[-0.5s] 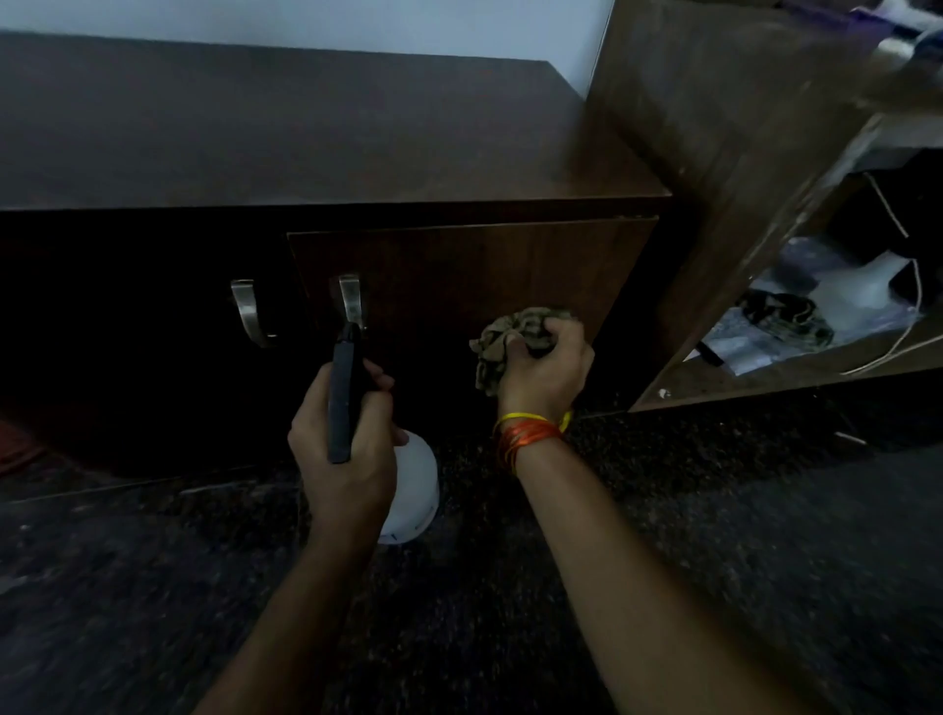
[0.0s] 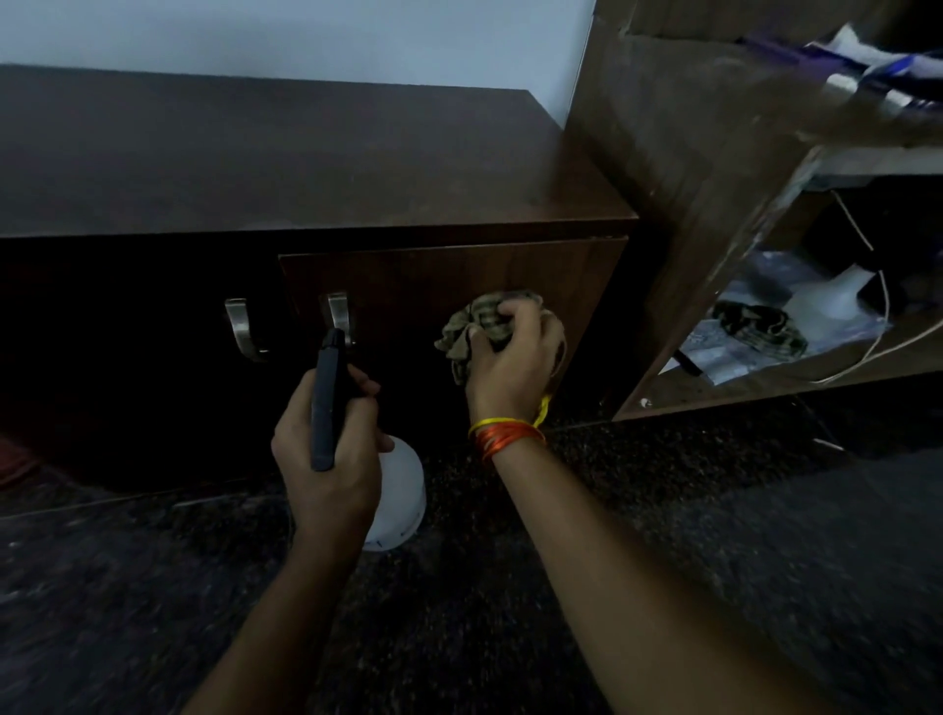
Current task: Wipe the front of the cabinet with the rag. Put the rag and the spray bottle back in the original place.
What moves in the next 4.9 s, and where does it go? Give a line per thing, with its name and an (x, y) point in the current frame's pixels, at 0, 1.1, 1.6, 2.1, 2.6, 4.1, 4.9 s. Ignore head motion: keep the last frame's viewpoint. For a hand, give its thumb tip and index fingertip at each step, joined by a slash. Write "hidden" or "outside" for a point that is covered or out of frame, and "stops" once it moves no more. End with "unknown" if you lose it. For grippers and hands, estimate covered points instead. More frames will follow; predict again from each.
white spray bottle with black trigger: (373, 466) (304, 419) (84, 253) (19, 53) hidden outside outside
olive patterned rag: (489, 329) (458, 287) (382, 165) (303, 64) outside outside outside
left hand: (363, 389)/(373, 388) (297, 295)/(313, 301) outside/(70, 41) outside unknown
right hand: (480, 327)/(503, 311) (468, 285)/(479, 260) (417, 136)/(418, 103) (319, 32)/(331, 6) outside outside outside

